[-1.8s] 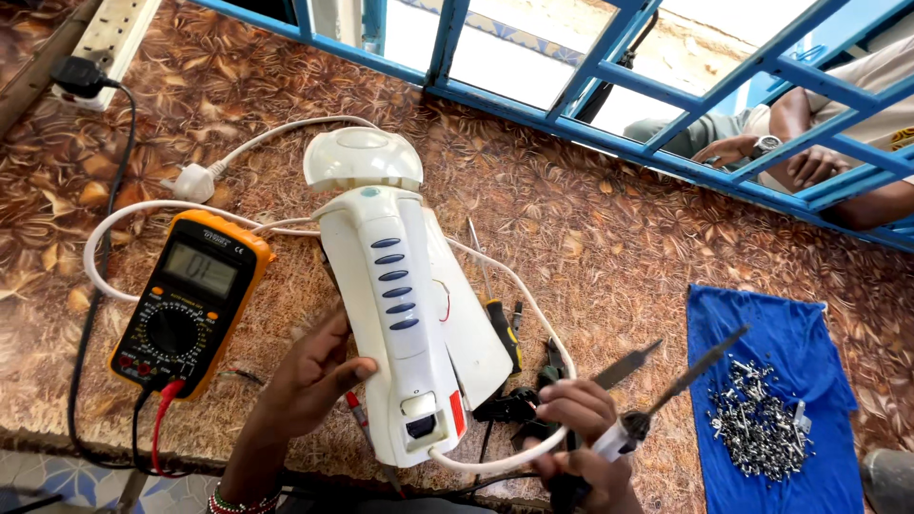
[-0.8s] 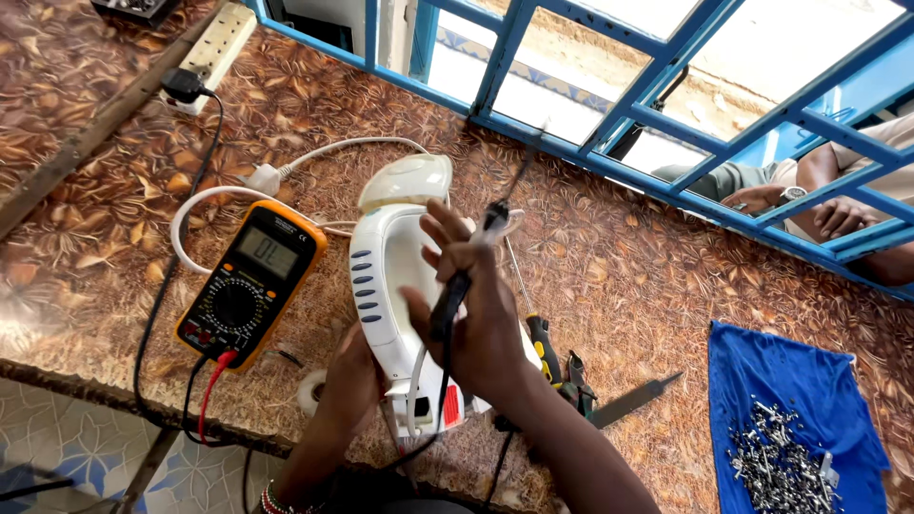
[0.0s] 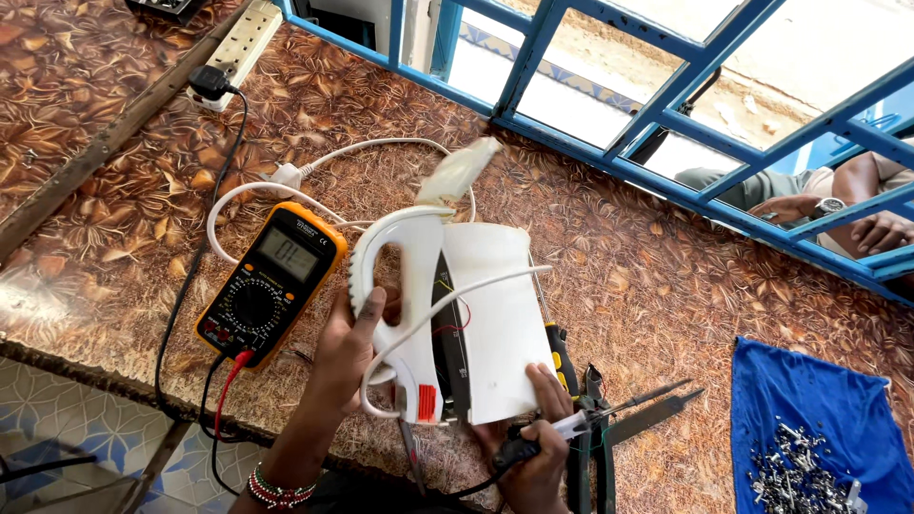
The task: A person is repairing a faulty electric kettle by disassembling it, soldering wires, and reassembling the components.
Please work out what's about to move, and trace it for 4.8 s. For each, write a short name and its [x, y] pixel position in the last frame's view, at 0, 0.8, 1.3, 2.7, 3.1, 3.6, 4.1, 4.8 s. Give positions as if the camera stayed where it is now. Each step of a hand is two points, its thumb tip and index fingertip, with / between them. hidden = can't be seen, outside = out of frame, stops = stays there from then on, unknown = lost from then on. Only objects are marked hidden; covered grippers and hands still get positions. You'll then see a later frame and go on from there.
white electric kettle: [450, 314] [474, 335] [487, 320] [475, 313] stops
white power cord with plug: [357, 224] [364, 226] [382, 208] [405, 164] [370, 223] stops
left hand: [373, 294]/[374, 281] [570, 261]/[561, 273] [521, 97]/[532, 94] [441, 170]/[451, 149] [428, 362]/[422, 292] [422, 421]/[397, 398] [409, 370]/[419, 384] [436, 377]/[436, 392]
right hand: [477, 428]/[529, 426] [479, 428]/[526, 424] [489, 423]/[533, 425] [494, 419]/[532, 423] [497, 415]/[540, 424] [498, 407]/[539, 416] stops

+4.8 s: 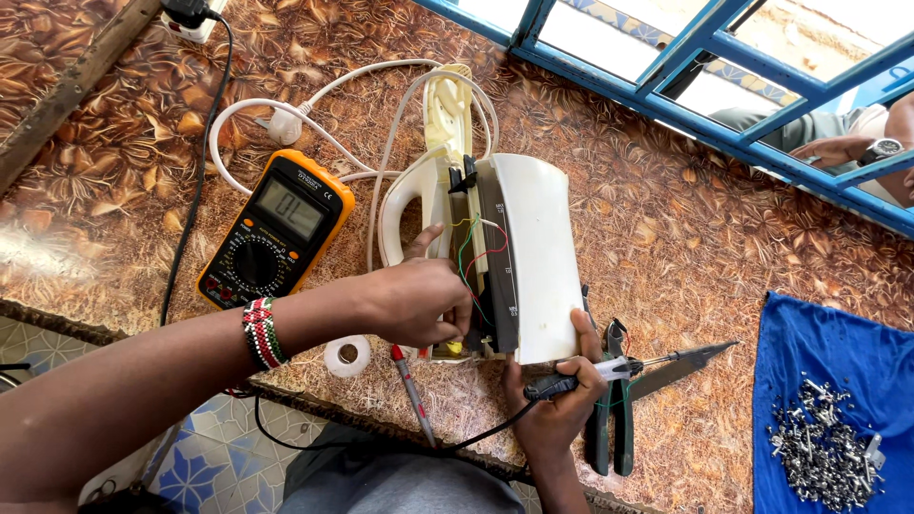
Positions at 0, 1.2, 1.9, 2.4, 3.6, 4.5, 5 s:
left hand: [455, 327]/[455, 343] [484, 343]/[471, 327] [464, 367]/[449, 338] [470, 336]/[435, 357] [453, 356]/[472, 346] [488, 352]/[484, 346] [492, 356]/[490, 354]

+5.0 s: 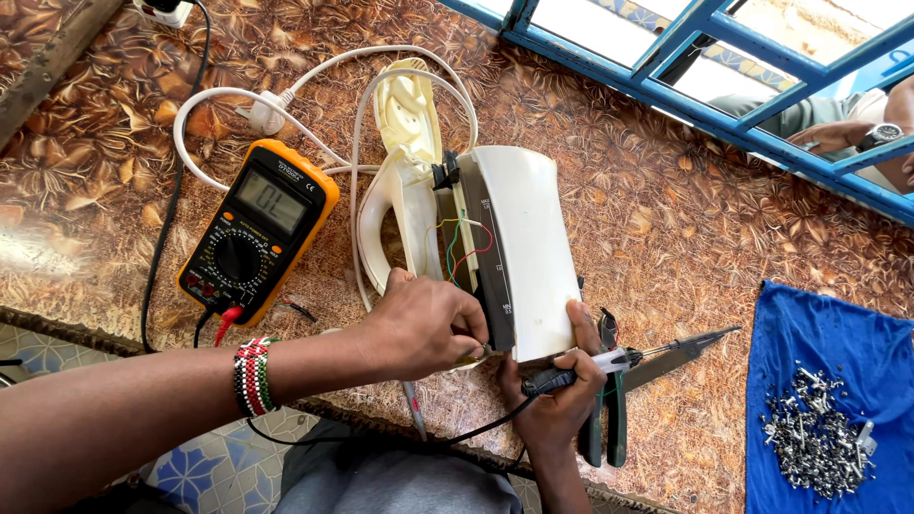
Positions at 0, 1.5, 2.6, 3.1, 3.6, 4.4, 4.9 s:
soldering iron: [606, 363] [605, 362] [607, 359] [633, 393] outside [548, 474] [553, 471]
left hand: [481, 350]/[479, 348] [453, 343]/[453, 360] [457, 336]/[448, 345] [483, 347]/[457, 356] [477, 349]/[464, 368] [480, 358]/[462, 368] [480, 360]/[460, 367]
right hand: [515, 353]/[559, 361] [514, 352]/[557, 358] [522, 358]/[562, 360] [534, 402]/[581, 400] outside outside/[527, 496] outside/[538, 486]

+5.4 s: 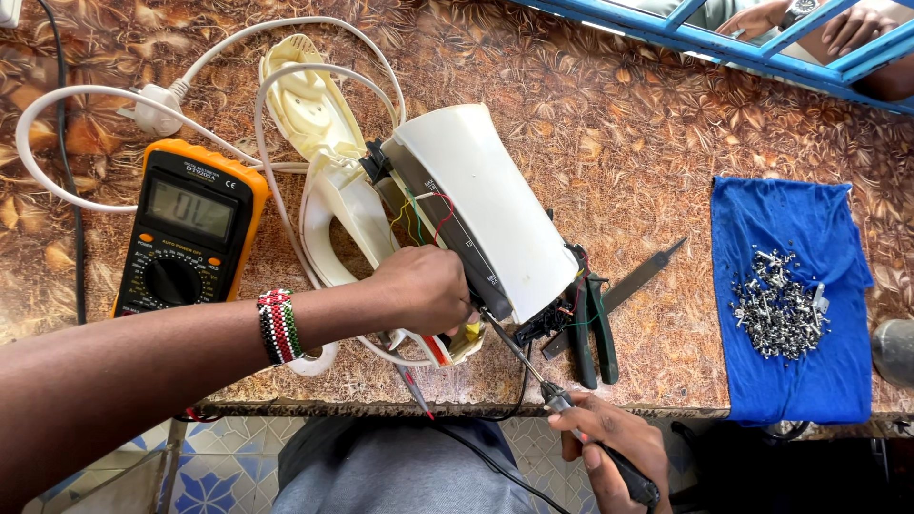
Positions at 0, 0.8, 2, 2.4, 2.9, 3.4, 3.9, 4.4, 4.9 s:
right hand: [592, 444]/[553, 421] [596, 440]/[557, 419] [596, 430]/[556, 414] [594, 423]/[555, 410] [597, 422]/[560, 410] [604, 421]/[567, 405] [608, 420]/[570, 405] [609, 420]/[575, 401] [612, 426]/[572, 404]

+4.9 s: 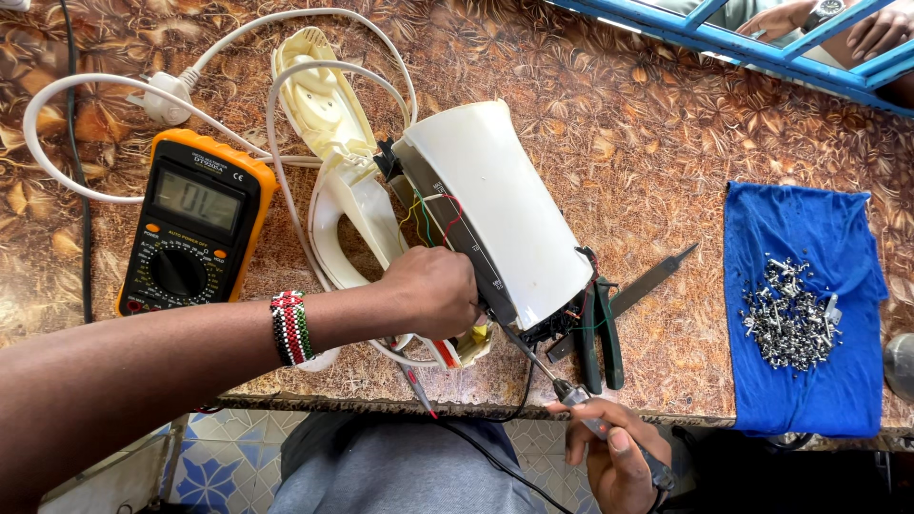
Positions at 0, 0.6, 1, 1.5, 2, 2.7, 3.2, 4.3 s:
soldering iron: [578, 403] [578, 400] [578, 400] [653, 462] [648, 384] [579, 286] stops
right hand: [619, 434]/[578, 409] [618, 429]/[581, 406] [618, 431]/[579, 410] [657, 492]/[618, 455] [636, 426]/[639, 390] [510, 314]/[556, 292] [514, 316]/[560, 295] [523, 318]/[563, 304]

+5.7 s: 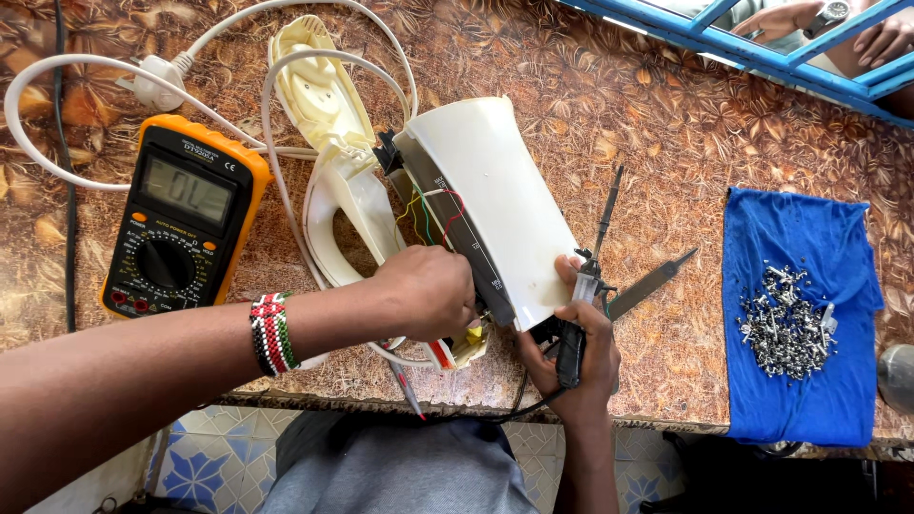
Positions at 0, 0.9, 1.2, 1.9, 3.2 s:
white electric kettle: [457, 218] [460, 224] [450, 228] [432, 217] [414, 229]
soldering iron: [584, 290] [589, 297] [584, 296] [565, 289] [513, 331]
left hand: [462, 313]/[441, 327] [355, 257]/[285, 203] [363, 236]/[299, 193] [416, 173]/[344, 47] [318, 311]/[296, 231]
right hand: [528, 328]/[562, 315] [528, 321]/[566, 326] [523, 320]/[558, 323] [505, 325]/[549, 314] [413, 368]/[492, 362]

